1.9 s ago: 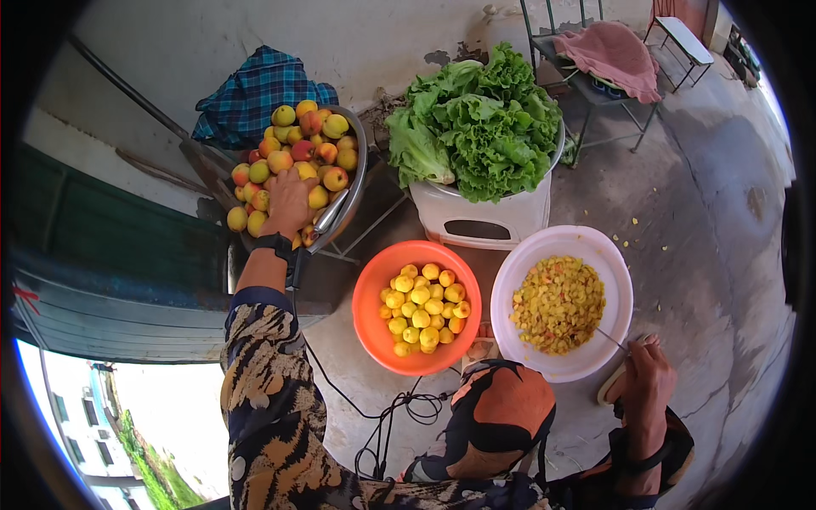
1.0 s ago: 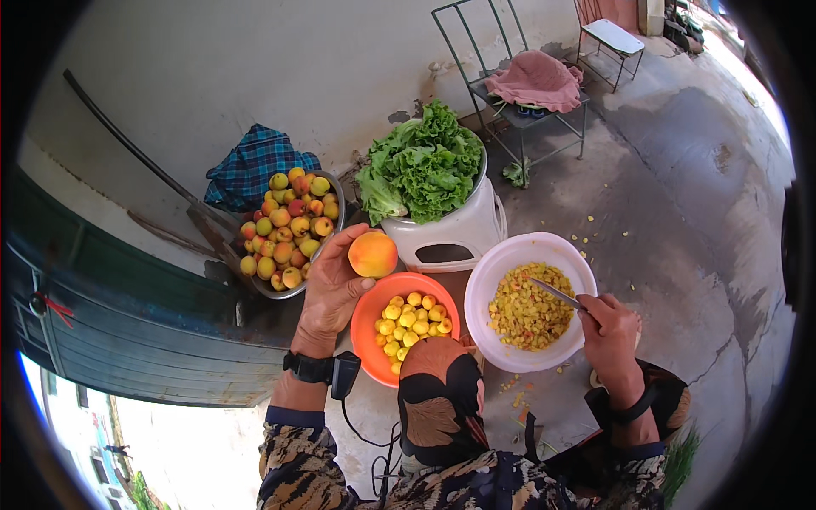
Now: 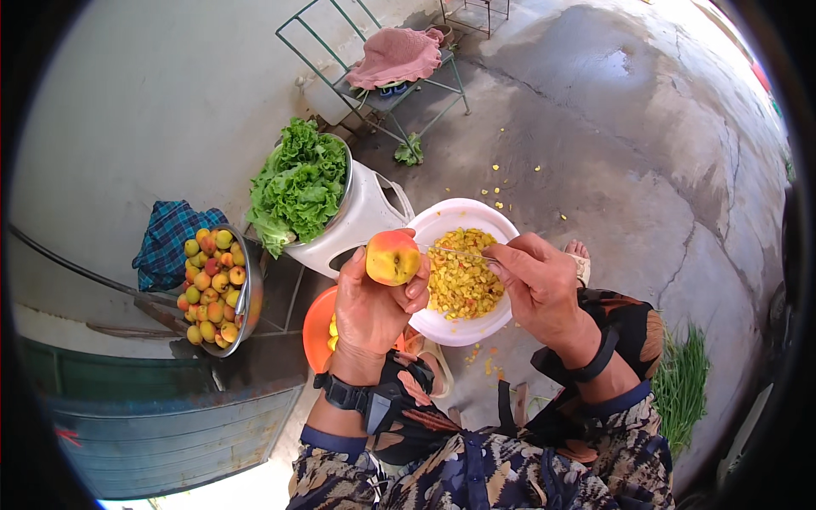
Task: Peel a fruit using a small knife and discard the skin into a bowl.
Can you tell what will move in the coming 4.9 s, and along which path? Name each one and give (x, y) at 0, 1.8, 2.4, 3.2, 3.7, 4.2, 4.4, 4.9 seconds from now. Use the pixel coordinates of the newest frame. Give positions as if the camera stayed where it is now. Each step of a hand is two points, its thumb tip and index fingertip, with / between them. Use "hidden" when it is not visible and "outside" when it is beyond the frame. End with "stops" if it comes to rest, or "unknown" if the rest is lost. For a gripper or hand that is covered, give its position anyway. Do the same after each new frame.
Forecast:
yellow-red peach: (393, 258) (407, 277) (399, 263) (404, 255) (410, 260) (414, 263) stops
small knife: (469, 255) (452, 282) (455, 286) (454, 277) (461, 280) (461, 294) (458, 300) (457, 290)
left hand: (352, 242)/(410, 227) (389, 237)/(415, 265) (372, 236)/(401, 242) (405, 273)/(392, 222) (417, 291)/(392, 230) (429, 296)/(386, 250) (432, 285)/(396, 260) (434, 271)/(420, 261)
right hand: (497, 264)/(490, 250) (495, 294)/(465, 269) (474, 303)/(450, 272) (470, 299)/(447, 266) (480, 294)/(463, 264) (477, 309)/(453, 283) (472, 316)/(447, 294) (470, 305)/(441, 286)

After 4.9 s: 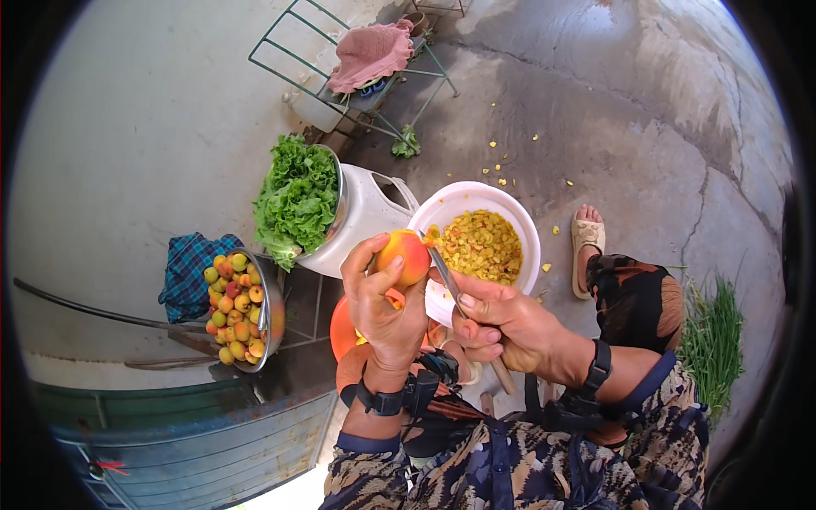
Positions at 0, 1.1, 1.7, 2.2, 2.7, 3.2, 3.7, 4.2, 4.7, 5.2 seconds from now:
yellow-red peach: (404, 258) (399, 267) (436, 276) (434, 289) (415, 262) (438, 259) (432, 268) (438, 285) (439, 275) (433, 276)
small knife: (449, 280) (461, 250) (429, 291) (457, 248) (435, 265) (426, 279) (422, 293) (443, 257) (426, 298) (428, 298)
left hand: (425, 264)/(401, 258) (416, 284)/(380, 234) (455, 302)/(428, 253) (451, 310)/(422, 258) (384, 266)/(410, 240) (416, 274)/(435, 239) (412, 287)/(428, 244) (412, 289)/(430, 247) (423, 302)/(433, 254) (418, 302)/(430, 249)
right hand: (463, 294)/(433, 278) (497, 267)/(479, 242) (486, 301)/(464, 261) (500, 267)/(485, 237) (488, 269)/(471, 233) (489, 291)/(460, 244) (485, 299)/(454, 256) (499, 275)/(476, 230) (488, 300)/(460, 259) (491, 297)/(463, 258)

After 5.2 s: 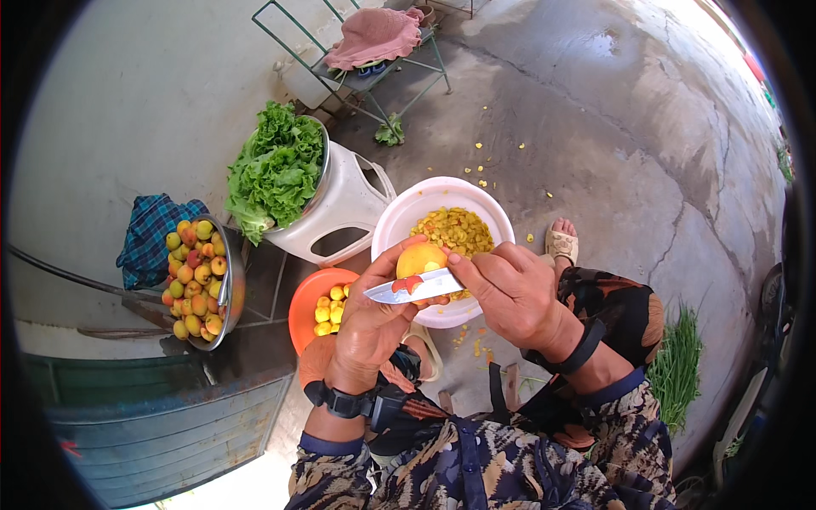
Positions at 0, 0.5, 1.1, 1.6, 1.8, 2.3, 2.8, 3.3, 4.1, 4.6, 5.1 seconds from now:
yellow-red peach: (422, 264) (421, 285) (425, 287) (426, 278) (427, 290) (430, 284) (424, 277) (418, 270) (422, 250) (426, 252) (426, 259)
small knife: (416, 287) (433, 256) (425, 265) (415, 293) (438, 251) (417, 288) (413, 298) (446, 237) (408, 280) stops
left hand: (407, 289)/(418, 237) (417, 298)/(418, 244) (430, 297)/(418, 248) (438, 307)/(421, 254) (436, 313)/(422, 254) (441, 312)/(421, 257) (442, 311)/(410, 241) (431, 290)/(406, 232) (381, 240)/(417, 230) (386, 248)/(419, 232) (392, 256)/(418, 238)
right hand: (478, 292)/(458, 248) (487, 274)/(473, 229) (479, 284)/(464, 238) (471, 299)/(452, 258) (488, 270)/(477, 228) (474, 298)/(453, 255) (473, 299)/(452, 260) (495, 254)/(483, 228) (470, 291)/(449, 247) stops

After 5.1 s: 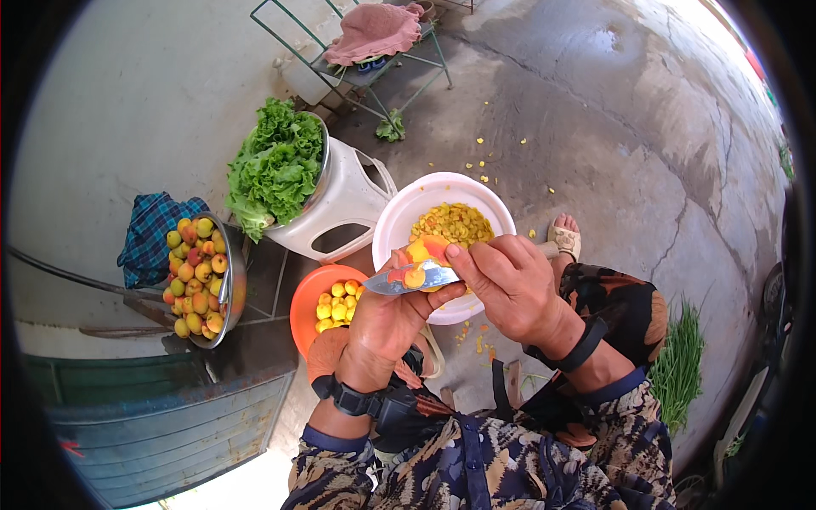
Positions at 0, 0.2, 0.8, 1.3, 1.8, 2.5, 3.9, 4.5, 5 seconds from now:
yellow-red peach: (430, 255) (435, 270) (436, 273) (431, 264) (425, 264) (433, 279) (431, 252) (426, 266) (426, 265)
small knife: (414, 277) (440, 233) (439, 245) (426, 273) (412, 290) (429, 266) (423, 269) (419, 273) (410, 291)
left hand: (396, 252)/(422, 234) (398, 256)/(430, 237) (408, 267)/(426, 231) (411, 273)/(429, 226) (427, 291)/(421, 244) (435, 294)/(424, 241) (409, 256)/(423, 226) (408, 268)/(421, 233) (418, 290)/(420, 233)
right hand: (478, 288)/(456, 241) (490, 259)/(482, 208) (494, 269)/(482, 219) (484, 282)/(468, 237) (476, 297)/(456, 254) (486, 283)/(471, 238) (484, 288)/(468, 236) (479, 286)/(464, 240) (481, 299)/(459, 252)

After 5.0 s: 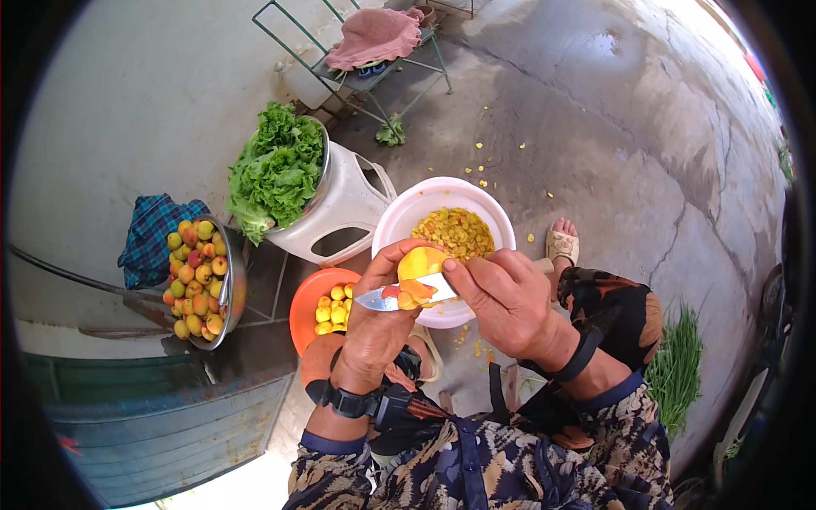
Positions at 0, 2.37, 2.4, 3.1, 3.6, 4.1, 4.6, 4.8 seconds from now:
yellow-red peach: (423, 268) (421, 263) (422, 263) (425, 267) (426, 278) (425, 286) (431, 281) (424, 286)
small knife: (408, 293) (410, 290) (410, 290) (413, 289) (424, 284) (439, 257) (421, 279) (441, 253)
left hand: (416, 293)/(417, 236) (392, 279)/(409, 240) (391, 284)/(407, 242) (405, 290)/(417, 239) (417, 297)/(421, 242) (408, 306)/(416, 243) (442, 307)/(421, 243) (436, 313)/(409, 251)
right hand: (478, 302)/(456, 255) (479, 296)/(460, 249) (476, 300)/(456, 254) (478, 298)/(463, 252) (487, 287)/(474, 245) (493, 275)/(483, 233) (482, 298)/(466, 251) (495, 272)/(485, 229)

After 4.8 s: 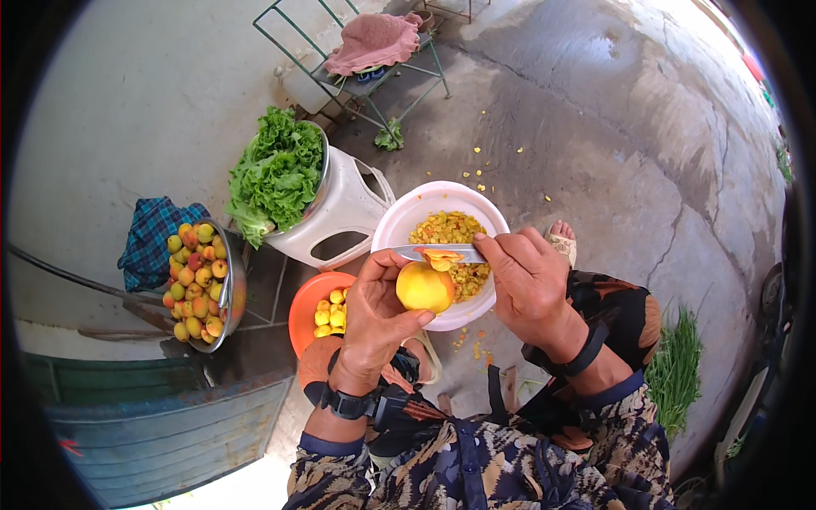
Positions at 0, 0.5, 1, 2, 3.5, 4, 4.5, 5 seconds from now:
yellow-red peach: (425, 287) (428, 286) (414, 258) (430, 252) (429, 267) (428, 264) (430, 278) (428, 280)
small knife: (441, 254) (440, 253) (412, 297) (410, 269) (412, 289) (416, 290) (443, 242) (436, 251)
left hand: (436, 313)/(409, 252) (442, 315)/(413, 254) (383, 258)/(416, 235) (393, 264)/(429, 233) (411, 290)/(420, 243) (418, 286)/(422, 233) (432, 299)/(417, 244) (434, 300)/(412, 244)
right hand: (494, 273)/(485, 230) (492, 276)/(481, 238) (475, 301)/(458, 257) (471, 286)/(457, 236) (473, 300)/(457, 253) (482, 296)/(465, 250) (490, 273)/(482, 227) (486, 280)/(474, 241)

